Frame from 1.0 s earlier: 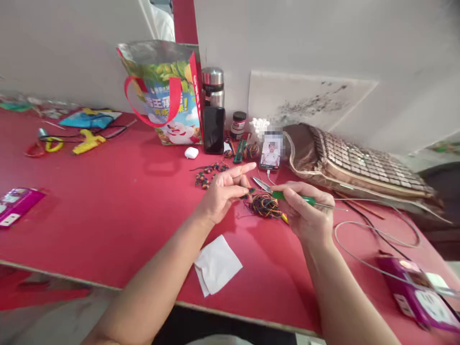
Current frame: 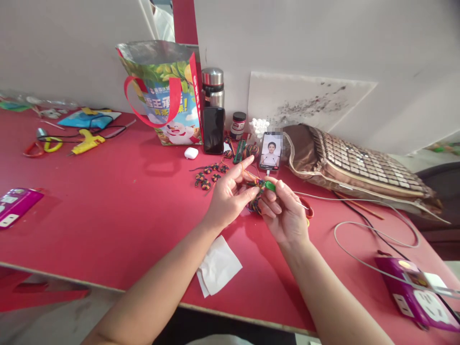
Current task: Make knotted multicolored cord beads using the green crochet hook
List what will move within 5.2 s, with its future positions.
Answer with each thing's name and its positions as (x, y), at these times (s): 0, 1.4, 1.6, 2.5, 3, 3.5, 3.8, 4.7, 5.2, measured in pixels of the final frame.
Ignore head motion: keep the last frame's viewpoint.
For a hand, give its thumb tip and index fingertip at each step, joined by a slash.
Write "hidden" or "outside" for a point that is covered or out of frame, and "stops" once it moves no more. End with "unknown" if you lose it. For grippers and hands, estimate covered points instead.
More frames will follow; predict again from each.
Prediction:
green crochet hook: (273, 188) (270, 193) (271, 188) (274, 191) (272, 191) (273, 196) (268, 200) (280, 194) (282, 192)
left hand: (261, 188)/(257, 156) (258, 185)/(243, 157) (259, 184)/(247, 156) (262, 185)/(250, 158) (261, 186)/(249, 158) stops
right hand: (275, 182)/(266, 179) (275, 187)/(264, 185) (280, 184)/(270, 178) (280, 182)/(269, 186) (279, 184)/(269, 182) (271, 186)/(263, 186) (264, 197)/(260, 184) (277, 189)/(270, 184) (281, 187)/(274, 184)

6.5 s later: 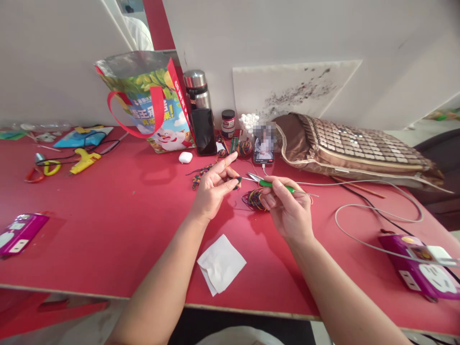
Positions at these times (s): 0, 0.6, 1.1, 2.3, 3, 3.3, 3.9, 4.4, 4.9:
green crochet hook: (277, 187) (277, 188) (278, 190) (273, 185) (275, 184) (274, 183) (276, 192) (285, 190) (286, 188)
multicolored cord with knotted bead: (239, 179) (238, 183) (237, 188) (243, 182) (245, 182) (245, 182) (249, 189) (252, 187) (254, 186)
left hand: (240, 180)/(240, 155) (239, 182)/(241, 158) (238, 187)/(248, 168) (251, 183)/(242, 150) (252, 184)/(247, 157) (251, 183)/(243, 153) (256, 186)/(251, 154) (258, 187)/(255, 157) (255, 186)/(255, 156)
right hand: (274, 181)/(268, 180) (274, 182)/(267, 183) (273, 183)/(267, 187) (277, 178)/(265, 178) (281, 175)/(270, 175) (280, 176)/(268, 176) (281, 182)/(267, 187) (289, 182)/(274, 182) (294, 176)/(278, 180)

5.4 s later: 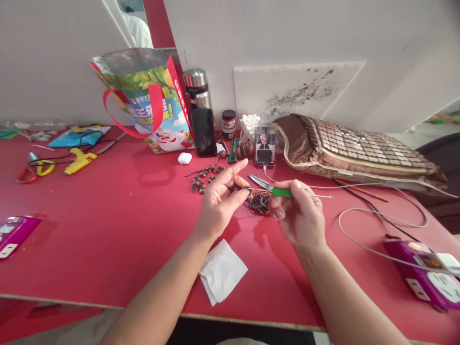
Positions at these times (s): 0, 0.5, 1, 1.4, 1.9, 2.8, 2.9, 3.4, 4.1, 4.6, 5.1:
green crochet hook: (287, 193) (288, 193) (288, 193) (287, 193) (286, 195) (285, 197) (285, 197) (286, 195) (286, 196) (277, 197) (277, 196)
left hand: (249, 189)/(247, 160) (247, 188)/(244, 160) (249, 188)/(244, 161) (251, 190)/(247, 161) (252, 192)/(249, 161) (250, 193)/(249, 164) (249, 192)/(248, 164) (249, 190)/(245, 163) (251, 192)/(248, 164) (255, 193)/(243, 156) (253, 191)/(223, 147)
right hand: (293, 182)/(277, 186) (292, 181)/(277, 185) (290, 182)/(276, 185) (290, 182)/(275, 186) (288, 183)/(273, 187) (286, 185)/(271, 188) (285, 187)/(270, 188) (288, 184)/(273, 187) (286, 184)/(273, 188) (277, 189)/(267, 189) (278, 188)/(268, 188)

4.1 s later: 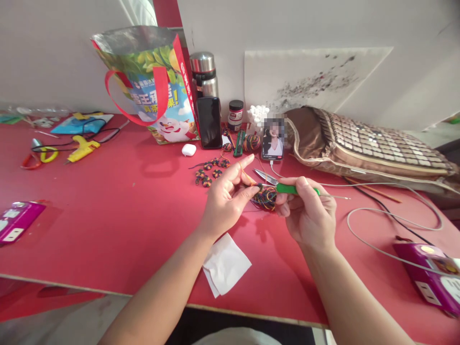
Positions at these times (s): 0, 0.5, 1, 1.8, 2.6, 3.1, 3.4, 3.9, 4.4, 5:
green crochet hook: (298, 191) (288, 192) (288, 191) (291, 194) (298, 195) stops
left hand: (260, 186)/(257, 156) (264, 187)/(252, 147) (262, 185)/(231, 137) (257, 186)/(244, 146) (257, 184)/(248, 145) (256, 182)/(250, 147) (257, 181)/(249, 148) stops
right hand: (298, 179)/(283, 182) (288, 183)/(277, 183) (289, 182)/(279, 182) (295, 182)/(282, 186) (301, 184)/(287, 188) stops

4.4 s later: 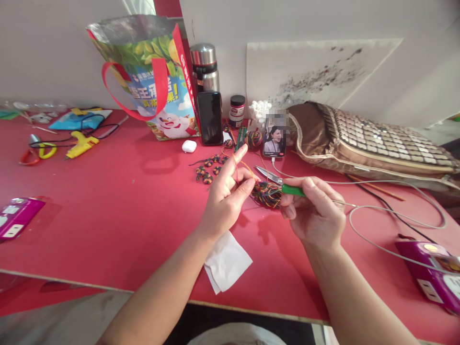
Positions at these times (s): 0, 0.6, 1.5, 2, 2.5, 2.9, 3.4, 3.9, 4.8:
green crochet hook: (300, 192) (300, 193) (298, 191) (292, 196) (294, 191) (292, 193) (300, 195) (292, 199) (298, 210)
multicolored cord with knotted bead: (256, 182) (257, 182) (257, 182) (260, 187) (260, 185) (266, 188) (264, 185) (261, 185) (263, 190)
left hand: (257, 177)/(252, 146) (257, 178)/(253, 147) (258, 178)/(257, 149) (264, 184)/(260, 151) (264, 185)/(258, 182) (276, 192)/(263, 190) (267, 191)/(256, 183) (267, 193)/(257, 178) (267, 191)/(259, 185)
right hand: (304, 181)/(289, 181) (303, 181)/(288, 182) (301, 179)/(287, 182) (296, 185)/(282, 187) (295, 183)/(281, 179) (286, 186)/(278, 181) (278, 185)/(271, 179) (270, 189)/(265, 184) (278, 205)/(273, 192)

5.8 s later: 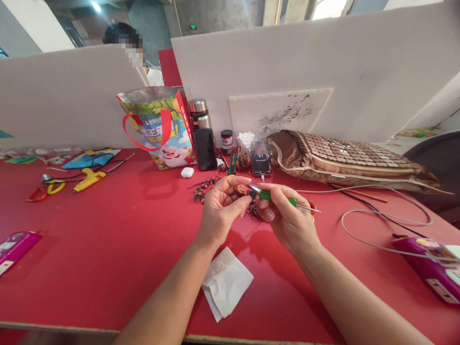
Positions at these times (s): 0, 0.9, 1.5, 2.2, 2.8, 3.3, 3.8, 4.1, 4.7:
green crochet hook: (277, 198) (266, 201) (253, 193) (262, 204) (269, 206) (271, 201) (265, 203) stops
multicolored cord with knotted bead: (252, 194) (245, 194) (233, 189) (241, 194) (249, 193) (248, 193) (248, 194) (247, 192) (246, 191)
left hand: (253, 195)/(249, 182) (245, 190)/(238, 167) (233, 183)/(228, 166) (242, 186)/(234, 166) (249, 190)/(240, 165) (249, 191)/(239, 164) (252, 193)/(241, 165) (250, 190)/(241, 165) (245, 189)/(238, 164)
right hand: (272, 186)/(260, 186) (259, 196)/(248, 189) (234, 210)/(234, 215) (251, 211)/(250, 184) (258, 204)/(251, 189) (267, 196)/(257, 189) (258, 197)/(250, 191) (259, 201)/(251, 191) (261, 199)/(253, 188)

